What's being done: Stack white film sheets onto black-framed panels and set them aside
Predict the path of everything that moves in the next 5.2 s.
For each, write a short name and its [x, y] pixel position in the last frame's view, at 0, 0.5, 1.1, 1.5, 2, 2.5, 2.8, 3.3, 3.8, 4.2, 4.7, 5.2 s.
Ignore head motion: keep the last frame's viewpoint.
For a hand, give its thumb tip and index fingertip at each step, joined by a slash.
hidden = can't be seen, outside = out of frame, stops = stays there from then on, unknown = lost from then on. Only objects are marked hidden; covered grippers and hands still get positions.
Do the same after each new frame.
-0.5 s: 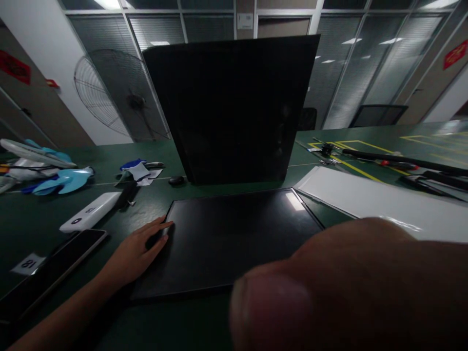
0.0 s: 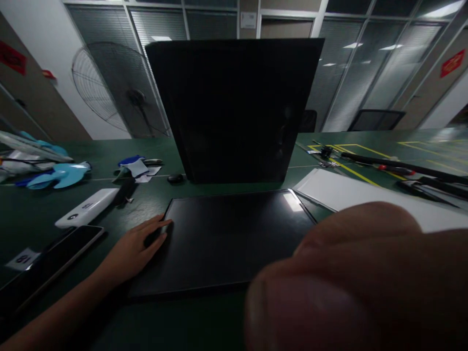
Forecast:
glossy translucent film sheet: [373, 198] [373, 198] [401, 215] [396, 215] [287, 237] [238, 235] stops
frosted translucent film sheet: hidden hidden hidden hidden [382, 209] [382, 209] [382, 209] [382, 209] [423, 222] [423, 220] [400, 233] [298, 255]

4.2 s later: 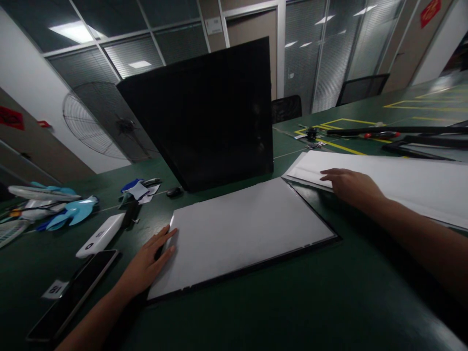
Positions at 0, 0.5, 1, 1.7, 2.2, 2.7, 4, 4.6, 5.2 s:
frosted translucent film sheet: [380, 179] [345, 196] [273, 234] [253, 232] [236, 228] stops
opaque white film sheet: hidden [369, 178] [369, 178] [369, 178] [369, 178] [383, 180] [374, 168] [374, 174] [375, 177]
right hand: [333, 183]/[322, 181] [294, 208]/[289, 200] [267, 297]/[244, 274] [260, 261]/[261, 233] [272, 233]/[272, 224] [317, 187]/[318, 186] [340, 173]/[332, 171] [329, 181]/[322, 178] [327, 184]/[322, 183]

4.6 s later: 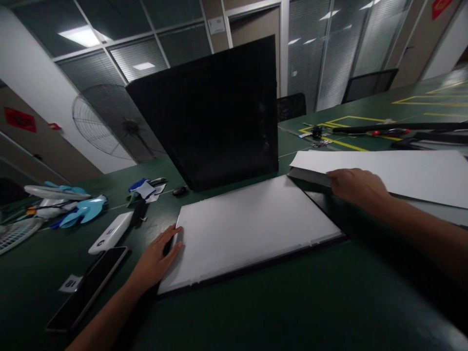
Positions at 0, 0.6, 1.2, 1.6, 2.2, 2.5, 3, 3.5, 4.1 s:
opaque white film sheet: [384, 172] [384, 175] [380, 177] [335, 214] [265, 223] [261, 223] [244, 228] stops
frosted translucent film sheet: [424, 206] [424, 206] [424, 206] [424, 206] [424, 206] [424, 206] [424, 206] [383, 181] [383, 181]
right hand: [336, 180]/[329, 176] [333, 183]/[329, 181] [327, 178]/[324, 176] [288, 244]/[280, 241] [276, 297]/[246, 275] [282, 240]/[282, 230] [271, 269]/[263, 235] [325, 186]/[324, 183] [318, 187]/[324, 182]

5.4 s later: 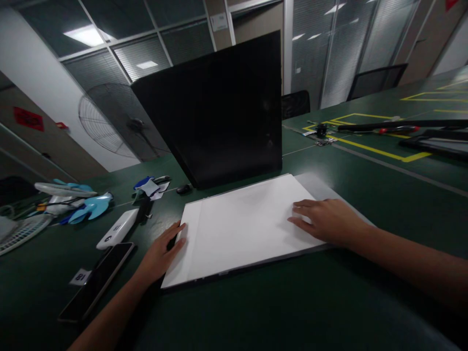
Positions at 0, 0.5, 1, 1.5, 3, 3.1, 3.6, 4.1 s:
black-framed panel: [245, 226] [245, 226] [245, 226] [245, 226] [244, 225] [246, 225] [256, 220] [265, 222]
opaque white film sheet: [246, 223] [246, 223] [246, 223] [246, 223] [244, 222] [246, 222] [256, 217] [265, 213]
frosted translucent film sheet: hidden [252, 229] [246, 225] [246, 223] [243, 222] [245, 223] [255, 218] [266, 213]
left hand: [185, 238]/[184, 225] [187, 241]/[184, 225] [185, 239]/[183, 225] [186, 241]/[184, 225] [183, 243]/[185, 226] [183, 243]/[185, 226] [179, 273]/[192, 234] [186, 265]/[197, 248]

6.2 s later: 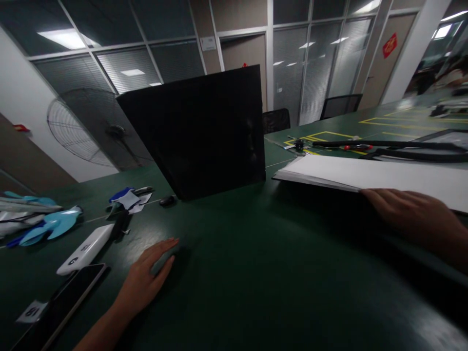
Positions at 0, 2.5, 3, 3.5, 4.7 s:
black-framed panel: hidden [263, 291] [225, 259] stops
glossy translucent film sheet: hidden [345, 198] [345, 198] [339, 196] [253, 252]
left hand: [173, 260]/[177, 241] [153, 246]/[165, 240] [172, 257]/[166, 239] [176, 272]/[170, 242] [173, 265]/[178, 243]

